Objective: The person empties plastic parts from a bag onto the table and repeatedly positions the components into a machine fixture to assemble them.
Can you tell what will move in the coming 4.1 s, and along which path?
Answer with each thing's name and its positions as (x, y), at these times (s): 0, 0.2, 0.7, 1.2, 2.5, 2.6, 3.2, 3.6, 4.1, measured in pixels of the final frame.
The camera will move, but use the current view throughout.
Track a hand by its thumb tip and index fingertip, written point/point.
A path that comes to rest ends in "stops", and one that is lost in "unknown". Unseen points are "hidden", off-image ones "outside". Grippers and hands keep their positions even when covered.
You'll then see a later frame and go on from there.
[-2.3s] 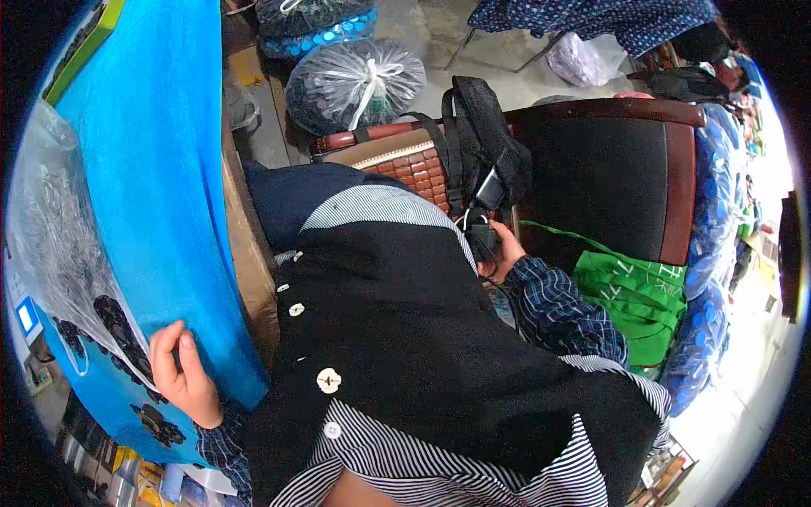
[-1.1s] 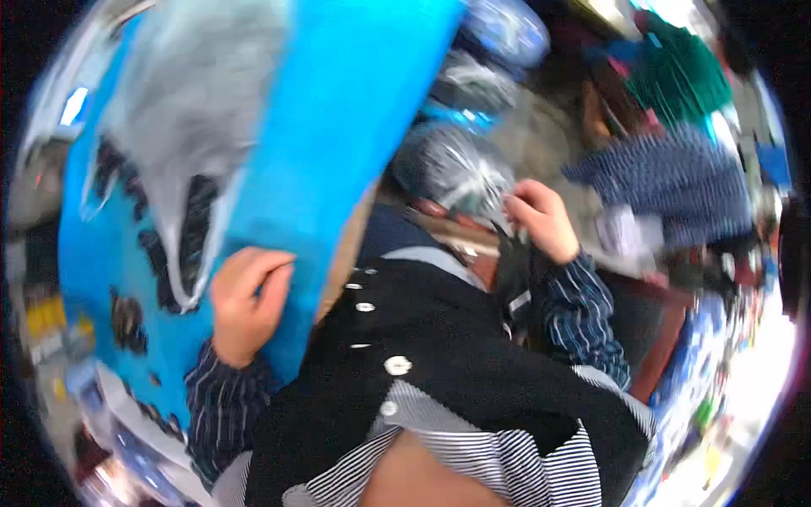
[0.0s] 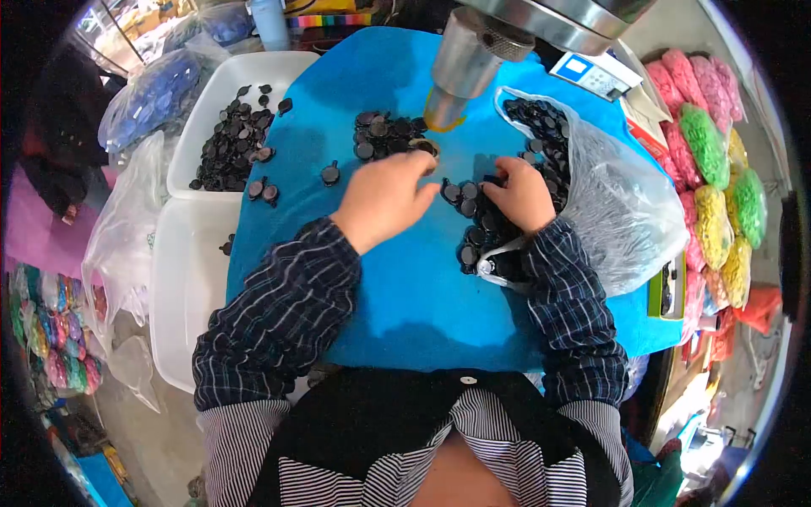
round black plastic part: hidden (484, 164) (456, 153) hidden hidden hidden hidden hidden hidden
round black plastic part: hidden hidden hidden hidden hidden hidden (507, 202) (474, 174) hidden
left hand: (435, 192)/(425, 169) (408, 150)/(400, 132) (419, 147)/(409, 130) (444, 157)/(434, 136) (444, 155)/(437, 138) (441, 150)/(434, 133) (452, 167)/(448, 147) (446, 163)/(438, 145) (466, 182)/(462, 162)
right hand: (485, 185)/(498, 166) (482, 168)/(489, 157) (461, 166)/(464, 152) (516, 214)/(521, 186) (472, 174)/(491, 137) (471, 173)/(491, 137) (507, 209)/(507, 177) (477, 185)/(495, 152) (499, 199)/(509, 170)

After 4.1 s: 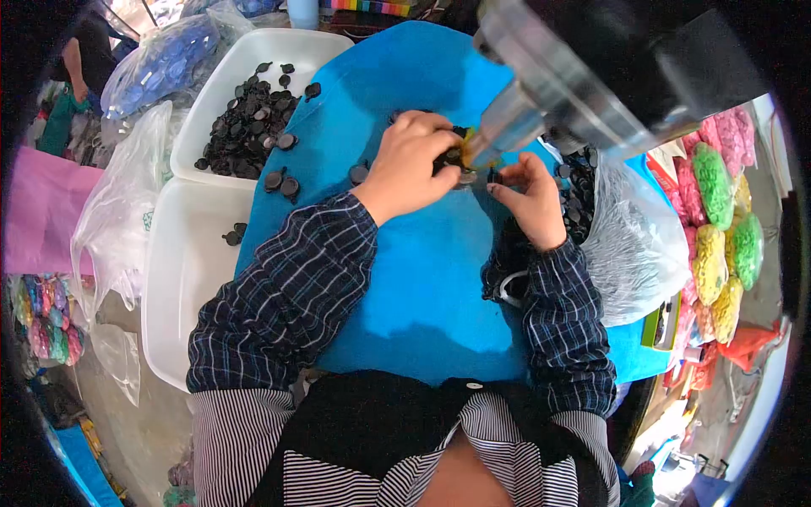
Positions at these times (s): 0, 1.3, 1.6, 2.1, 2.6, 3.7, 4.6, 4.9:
round black plastic part: (495, 179) (459, 122) (459, 122) (459, 122) (459, 122) (449, 160) hidden hidden
left hand: (455, 165)/(454, 145) (362, 372)/(368, 367) (318, 377)/(325, 369) (289, 373)/(287, 363) (415, 180)/(445, 117) (447, 166)/(442, 144) (439, 141)/(429, 131) (437, 140)/(427, 132)
right hand: (488, 189)/(501, 161) (527, 159)/(548, 145) (527, 157)/(549, 144) (528, 168)/(550, 155) (495, 193)/(518, 175) (498, 175)/(506, 162) (484, 187)/(493, 171) (475, 189)/(487, 175)

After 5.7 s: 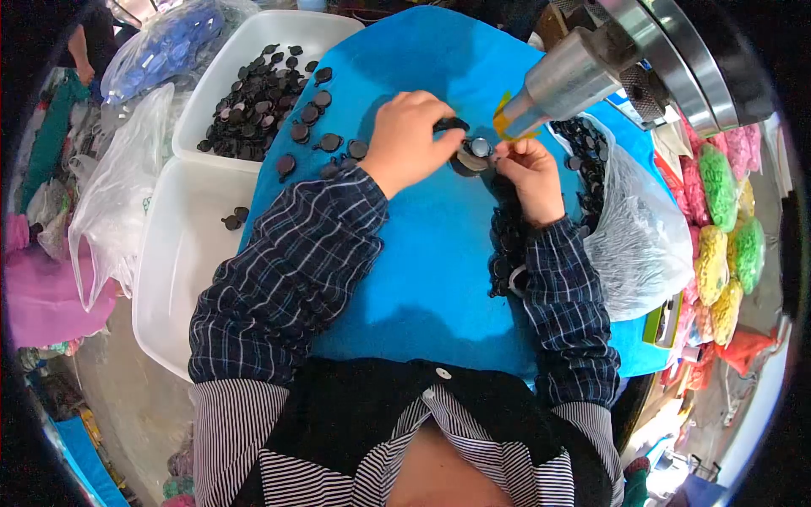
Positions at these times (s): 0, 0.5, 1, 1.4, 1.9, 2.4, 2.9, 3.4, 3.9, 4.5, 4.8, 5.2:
round black plastic part: hidden hidden (512, 179) (487, 151) hidden hidden hidden hidden hidden hidden hidden hidden
round black plastic part: hidden hidden hidden hidden (490, 163) (463, 147) (462, 146) (461, 146) hidden hidden hidden hidden
round black plastic part: hidden hidden hidden hidden hidden hidden hidden (509, 160) (463, 146) (455, 141) hidden hidden
left hand: (457, 135)/(450, 118) (464, 155)/(462, 134) (448, 136)/(443, 126) (459, 152)/(456, 136) (435, 132)/(430, 115) (436, 128)/(428, 116) (425, 124)/(418, 111) (459, 154)/(456, 134) (437, 133)/(430, 117) (453, 147)/(450, 127) (437, 131)/(431, 117) (442, 136)/(437, 119)
right hand: (494, 161)/(506, 154) (521, 180)/(514, 157) (512, 190)/(508, 168) (489, 160)/(499, 132) (487, 175)/(495, 158) (484, 160)/(488, 143) (497, 179)/(514, 161) (504, 169)/(514, 156) (488, 159)/(492, 136) (493, 159)/(497, 137) (475, 171)/(480, 149) (484, 174)/(490, 160)

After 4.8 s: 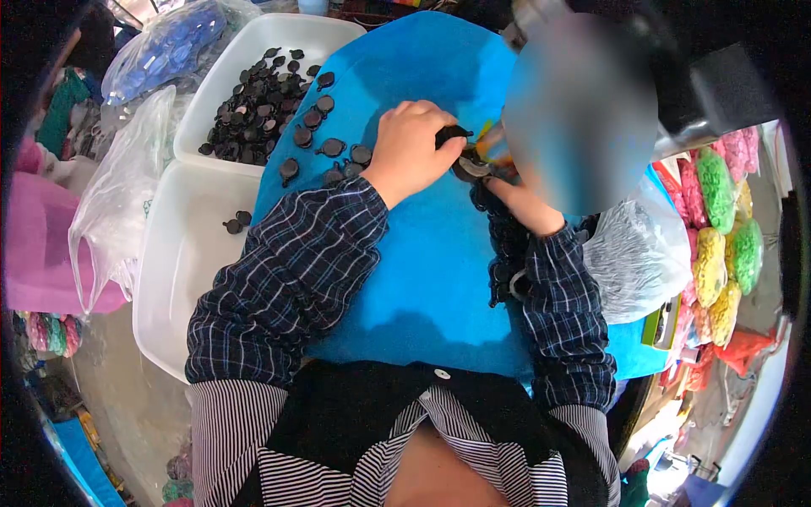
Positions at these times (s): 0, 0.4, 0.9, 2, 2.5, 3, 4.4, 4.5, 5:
round black plastic part: hidden hidden hidden (512, 209) (491, 159) hidden hidden hidden hidden
round black plastic part: hidden hidden hidden hidden hidden hidden hidden (516, 188) (491, 155)
left hand: (456, 140)/(450, 125) (461, 145)/(456, 128) (456, 148)/(450, 131) (465, 153)/(460, 135) (470, 148)/(462, 132) (462, 143)/(458, 126) (485, 171)/(484, 149) (481, 163)/(480, 141) (469, 143)/(462, 123)
right hand: (490, 180)/(495, 158) (499, 183)/(504, 169) (495, 186)/(505, 175) (508, 220)/(508, 194) (494, 165)/(510, 139) (527, 204)/(524, 180) (516, 194)/(529, 165) (516, 196)/(525, 163) (505, 171)/(515, 150)

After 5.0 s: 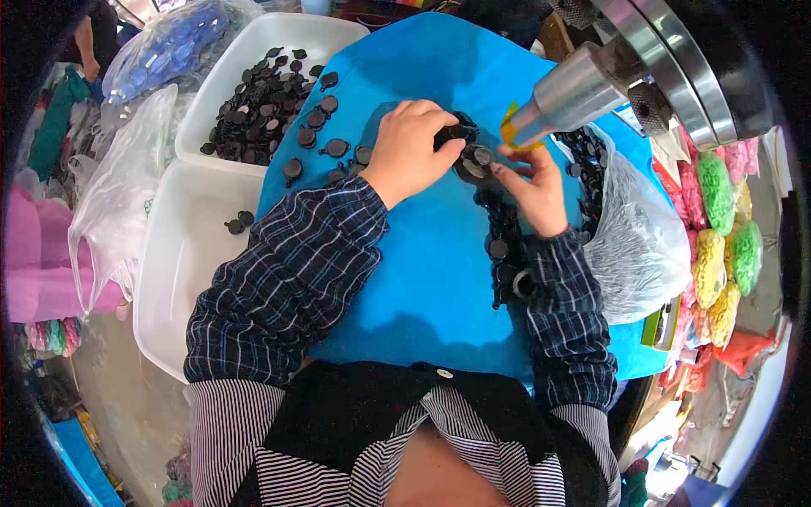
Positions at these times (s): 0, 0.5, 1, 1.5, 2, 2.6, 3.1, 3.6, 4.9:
round black plastic part: hidden hidden (494, 194) (487, 156) (462, 145) hidden hidden hidden hidden
round black plastic part: hidden hidden hidden hidden (511, 188) (475, 162) (440, 138) stops
left hand: (459, 143)/(452, 124) (471, 160)/(469, 141) (457, 143)/(453, 124) (463, 148)/(459, 128) (465, 153)/(464, 135) (432, 126)/(427, 112) unknown
right hand: (496, 171)/(506, 150) (514, 182)/(520, 165) (490, 203)/(495, 183) (485, 165)/(504, 144) (508, 200)/(511, 177) (542, 217)/(544, 197) unknown

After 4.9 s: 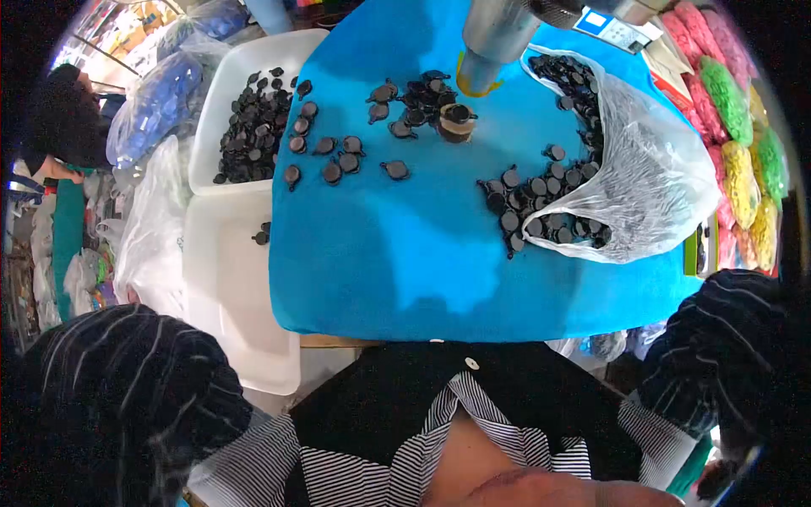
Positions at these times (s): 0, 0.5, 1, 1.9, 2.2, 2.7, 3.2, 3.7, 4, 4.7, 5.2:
translucent white plastic bag: (644, 171) (644, 171) (644, 171) (632, 173) (625, 160) (651, 155) (675, 150) stops

